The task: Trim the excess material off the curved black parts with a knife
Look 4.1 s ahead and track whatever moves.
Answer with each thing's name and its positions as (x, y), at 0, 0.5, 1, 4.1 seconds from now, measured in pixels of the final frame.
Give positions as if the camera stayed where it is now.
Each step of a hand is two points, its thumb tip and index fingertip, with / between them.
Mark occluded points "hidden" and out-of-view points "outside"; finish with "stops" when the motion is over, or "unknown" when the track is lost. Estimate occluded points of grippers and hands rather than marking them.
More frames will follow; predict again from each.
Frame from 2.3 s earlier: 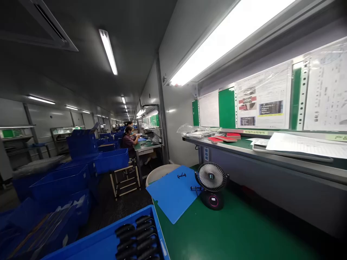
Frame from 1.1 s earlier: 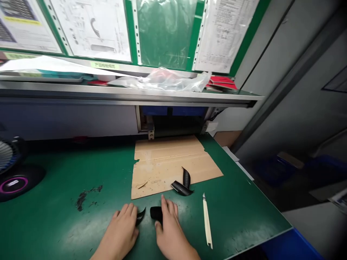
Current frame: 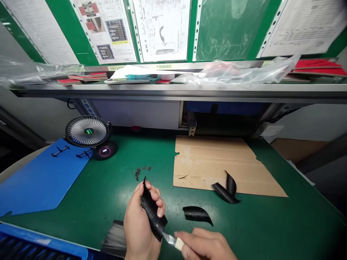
curved black plastic part: (152, 210) (149, 211) (156, 208) (167, 194)
curved black plastic part: (197, 214) (197, 214) (197, 214) (149, 192)
craft knife with cream handle: hidden hidden (197, 226) (213, 216)
left hand: (147, 184)/(148, 189) (142, 187)/(147, 194) (151, 185)/(153, 189) (146, 178)/(147, 178)

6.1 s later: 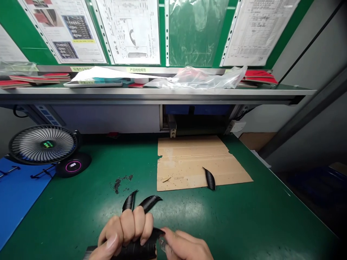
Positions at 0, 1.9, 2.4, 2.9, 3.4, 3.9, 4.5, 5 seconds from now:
curved black plastic part: (149, 203) (149, 203) (149, 203) (149, 203) (149, 203) (144, 206) outside outside
curved black plastic part: (210, 179) (143, 232) (149, 231) (155, 230) (195, 198) stops
craft knife with cream handle: hidden hidden hidden (185, 235) (196, 226) (188, 205) stops

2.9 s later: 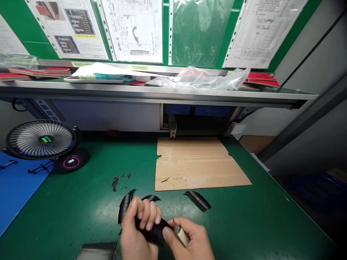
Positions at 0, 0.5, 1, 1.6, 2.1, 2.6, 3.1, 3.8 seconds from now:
curved black plastic part: (150, 199) (150, 199) (146, 205) (103, 255) (79, 257) (110, 250) (106, 247) (87, 251)
curved black plastic part: (152, 230) (193, 199) stops
craft knife with cream handle: (183, 236) (194, 228) (186, 206) stops
left hand: (139, 198)/(142, 218) (123, 223)/(120, 216) (137, 213)/(143, 210) (63, 244)/(73, 246) (51, 238)/(56, 239) (45, 244)/(51, 238) (49, 243)/(52, 240) (50, 244)/(54, 239)
right hand: (166, 228)/(166, 235) (187, 221)/(185, 213) (165, 222)/(163, 203) (120, 256)/(110, 243) (111, 255)/(95, 248) (117, 247)/(105, 238) (112, 245)/(103, 235) (120, 250)/(99, 243)

